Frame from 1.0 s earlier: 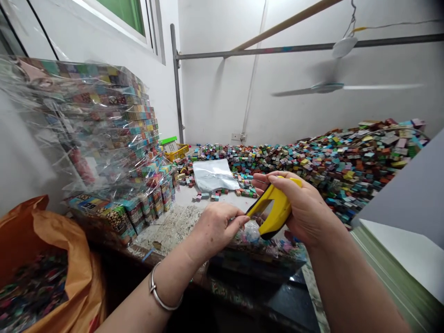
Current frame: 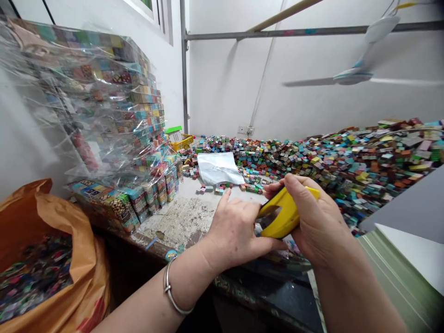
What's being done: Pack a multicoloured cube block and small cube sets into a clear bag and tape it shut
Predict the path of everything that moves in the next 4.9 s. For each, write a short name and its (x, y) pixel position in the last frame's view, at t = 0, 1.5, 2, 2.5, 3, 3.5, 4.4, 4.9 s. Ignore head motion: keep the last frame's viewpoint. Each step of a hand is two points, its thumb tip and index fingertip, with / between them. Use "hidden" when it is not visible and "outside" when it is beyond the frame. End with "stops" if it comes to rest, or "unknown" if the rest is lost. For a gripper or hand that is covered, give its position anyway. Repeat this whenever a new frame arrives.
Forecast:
yellow and black stapler: (284, 211) (305, 197) (324, 224) (344, 252) (363, 279) (368, 284) stops
clear bag with multicoloured cube block and small cubes: (276, 259) (263, 243) (267, 247) (273, 248) (268, 247) (274, 249) (285, 253) (283, 250)
left hand: (293, 250)/(266, 219) (246, 240)/(239, 213) (236, 217)/(240, 209) (231, 204)/(237, 206) (236, 204)/(236, 194) (275, 222)/(272, 204) (278, 221)/(266, 213) (267, 208)/(262, 213)
right hand: (287, 177)/(283, 181) (314, 158)/(307, 166) unknown

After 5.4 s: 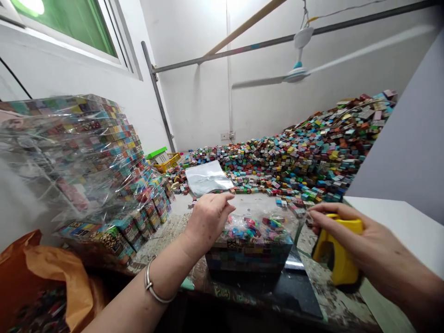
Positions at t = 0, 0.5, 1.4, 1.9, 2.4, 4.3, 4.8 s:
yellow and black stapler: (340, 251) (264, 172) (236, 196) (235, 199) (238, 198) (240, 190) (266, 216)
clear bag with multicoloured cube block and small cubes: (250, 242) (247, 241) (240, 247) (238, 249) (240, 245) (253, 222) (264, 208)
left hand: (233, 205)/(234, 200) (235, 205)/(234, 208) (233, 203)/(234, 206) (230, 203)/(234, 205) (229, 202)/(234, 203) (249, 212)/(242, 196) (258, 216)/(257, 200)
right hand: (312, 210)/(311, 211) (244, 134)/(249, 139) (220, 169)/(226, 171) (221, 173)/(228, 173) (223, 179)/(234, 182) (264, 236)/(261, 220) (275, 206)/(273, 201)

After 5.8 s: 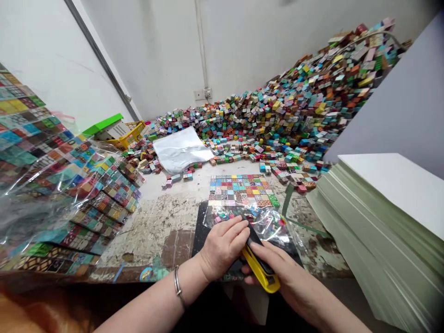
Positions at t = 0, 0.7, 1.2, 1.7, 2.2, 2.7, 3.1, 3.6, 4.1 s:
yellow and black stapler: (259, 265) (247, 248) (243, 230) (240, 218) (255, 227) (272, 237) (271, 237) (271, 247) (272, 236)
clear bag with multicoloured cube block and small cubes: (244, 203) (247, 206) (239, 199) (232, 190) (229, 189) (223, 182) stops
left hand: (246, 242)/(251, 232) (228, 176)/(215, 172) (221, 172)/(209, 178) (211, 165)/(204, 168) (204, 169)/(197, 174) (195, 173)/(190, 170) (209, 199)/(205, 188) (235, 211)/(233, 198) (234, 203)/(235, 205)
right hand: (254, 243)/(246, 243) (246, 258)/(245, 259) unknown

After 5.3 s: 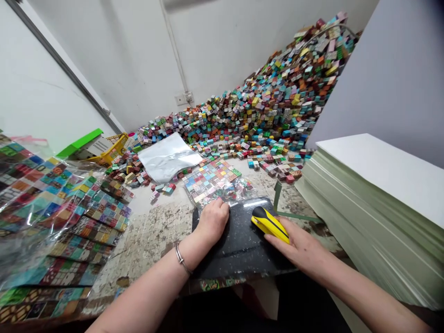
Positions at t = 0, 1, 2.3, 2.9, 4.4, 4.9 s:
yellow and black stapler: (271, 227) (276, 206) (267, 204) (295, 279) (302, 252) (302, 252)
clear bag with multicoloured cube block and small cubes: (217, 185) (218, 189) (217, 204) (219, 203) stops
left hand: (227, 208)/(226, 212) (208, 209)/(197, 209) (191, 239)/(191, 250) (232, 227)/(234, 221) (227, 221)/(229, 222) (228, 234)/(231, 227)
right hand: (268, 233)/(269, 227) (269, 208)/(274, 212) (263, 207)/(267, 203) (287, 273)/(284, 253) (230, 242)/(218, 231) (243, 252)/(228, 236)

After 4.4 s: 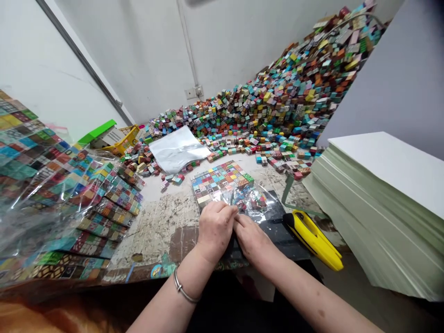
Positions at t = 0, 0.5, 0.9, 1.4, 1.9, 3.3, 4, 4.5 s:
left hand: (235, 210)/(237, 211) (235, 222)/(238, 216) stops
right hand: (236, 230)/(225, 220) (248, 239)/(234, 224) (256, 228)/(249, 224) (248, 227)/(251, 232) (247, 209)/(249, 215) (246, 209)/(246, 215) (246, 233)/(242, 223) (246, 279)/(250, 296)

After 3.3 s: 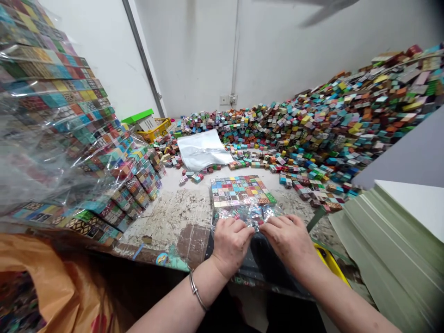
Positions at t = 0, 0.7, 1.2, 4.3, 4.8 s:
left hand: (253, 231)/(255, 231) (250, 231)/(254, 232) (252, 233)/(254, 232) (250, 236)/(248, 237) (245, 235)/(249, 230)
right hand: (264, 227)/(263, 232) (263, 250)/(259, 239) (253, 298)/(253, 317) unknown

